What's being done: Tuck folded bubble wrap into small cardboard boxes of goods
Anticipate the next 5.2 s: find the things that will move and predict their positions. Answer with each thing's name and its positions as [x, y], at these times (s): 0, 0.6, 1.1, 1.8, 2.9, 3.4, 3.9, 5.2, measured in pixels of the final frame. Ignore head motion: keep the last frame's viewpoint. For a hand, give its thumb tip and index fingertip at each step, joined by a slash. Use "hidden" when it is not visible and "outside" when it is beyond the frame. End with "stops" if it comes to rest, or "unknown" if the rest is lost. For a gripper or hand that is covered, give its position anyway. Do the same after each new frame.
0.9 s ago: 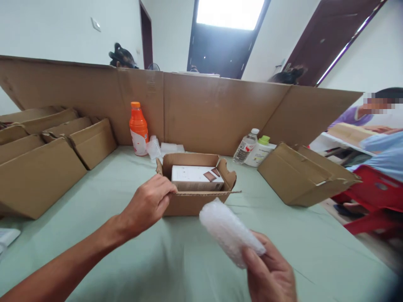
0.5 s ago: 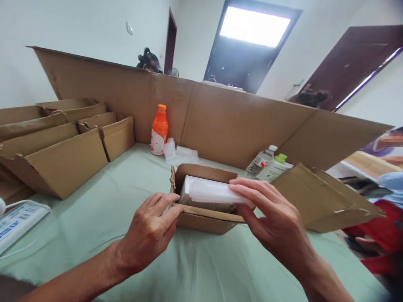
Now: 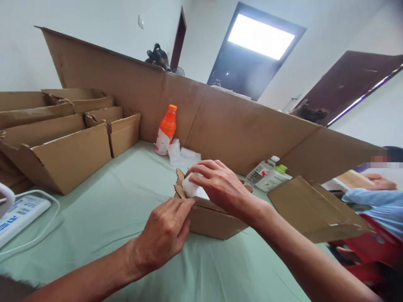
folded bubble wrap: [192, 186] [192, 191] [190, 190] [189, 185] [149, 180] hidden hidden hidden
small cardboard box with white carton: [213, 214] [211, 214] [216, 209] [216, 209] [176, 193] [138, 160] [135, 140] [131, 134]
left hand: [185, 216]/[198, 202] [183, 217]/[195, 207] [175, 211]/[182, 192] [171, 217]/[176, 195] [145, 221]/[143, 198] [132, 208]/[127, 185] [138, 171]/[134, 160] [139, 173]/[139, 161]
right hand: [198, 180]/[194, 187] [195, 180]/[192, 187] [195, 182]/[191, 186] [288, 223]/[291, 213] [196, 204]/[196, 200] [155, 170]/[156, 160] [134, 167]/[145, 154] [138, 162]/[141, 153]

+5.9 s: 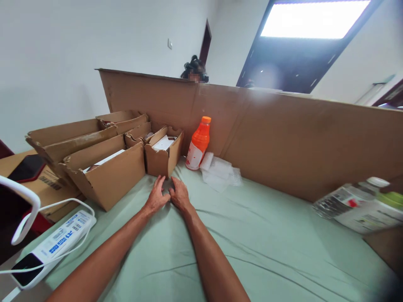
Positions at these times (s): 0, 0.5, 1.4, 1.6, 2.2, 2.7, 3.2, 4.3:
left hand: [168, 194]/[167, 176] [165, 189]/[164, 173] [161, 187]/[164, 177] [163, 187]/[167, 183] [163, 190]/[168, 185] [168, 211]/[171, 202] [138, 232]/[140, 216] [201, 254]/[207, 236]
right hand: [171, 189]/[168, 176] [171, 189]/[167, 177] [169, 189]/[166, 181] [166, 191]/[164, 184] [157, 222]/[158, 210] [147, 274]/[147, 255] [180, 261]/[175, 241] outside

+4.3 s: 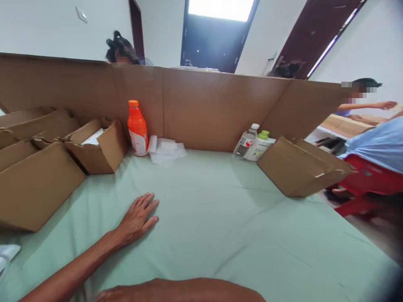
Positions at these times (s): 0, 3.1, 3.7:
cardboard box with purple tissue packs: [302, 168] [276, 227] [180, 188]
left hand: [155, 217]/[159, 203] [227, 232]/[225, 201] [150, 200]/[149, 186]
right hand: outside [309, 262]/[313, 236] [207, 205]/[202, 196]

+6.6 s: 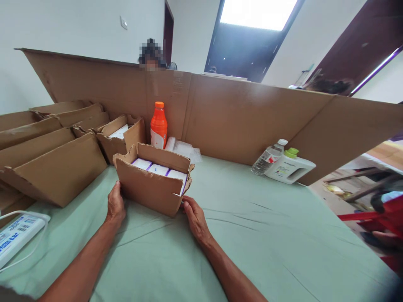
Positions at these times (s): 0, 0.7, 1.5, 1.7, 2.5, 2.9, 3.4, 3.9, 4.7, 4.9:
cardboard box with purple tissue packs: [154, 179] [153, 179] [153, 179] [152, 179] [153, 179] [158, 182] [166, 185] stops
left hand: [118, 182]/[125, 181] [118, 182]/[126, 181] [117, 182]/[125, 181] [117, 182]/[125, 182] [117, 182]/[124, 183] [121, 181]/[127, 186] [129, 184]/[126, 195] unknown
right hand: [185, 201]/[178, 198] [181, 204]/[179, 199] [181, 206]/[179, 199] [181, 207]/[179, 199] [181, 206]/[179, 200] [191, 198]/[186, 203] [199, 196]/[199, 206] [197, 197]/[197, 205] [198, 195]/[196, 194] [198, 196]/[196, 201]

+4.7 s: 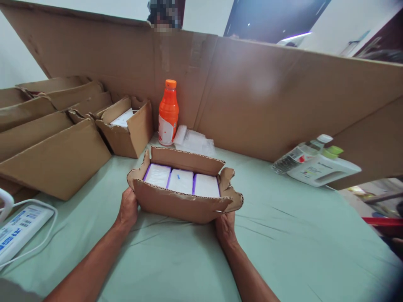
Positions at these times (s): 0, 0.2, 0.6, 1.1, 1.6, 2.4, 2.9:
cardboard box with purple tissue packs: [181, 187] [181, 190] [174, 197] [168, 201] stops
left hand: [142, 187]/[143, 187] [141, 186]/[143, 191] [138, 186]/[139, 191] [132, 215]/[129, 202] [129, 223]/[128, 212] [129, 232]/[133, 224] [131, 237]/[135, 226]
right hand: [213, 198]/[209, 195] [213, 200]/[209, 204] [206, 211]/[200, 204] [196, 263]/[193, 244] [198, 275]/[195, 255] stops

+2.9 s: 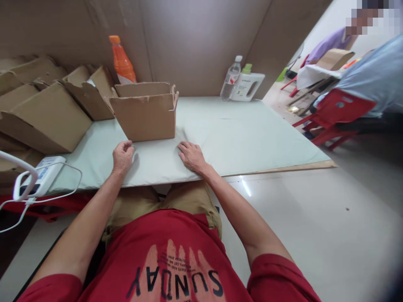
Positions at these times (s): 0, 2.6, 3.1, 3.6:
cardboard box with purple tissue packs: [146, 112] [168, 124] [168, 127] [168, 128]
left hand: [132, 148]/[132, 144] [143, 138]/[139, 137] unknown
right hand: [179, 152]/[177, 147] [181, 136]/[183, 136] [182, 133]/[185, 129] [184, 132]/[186, 129]

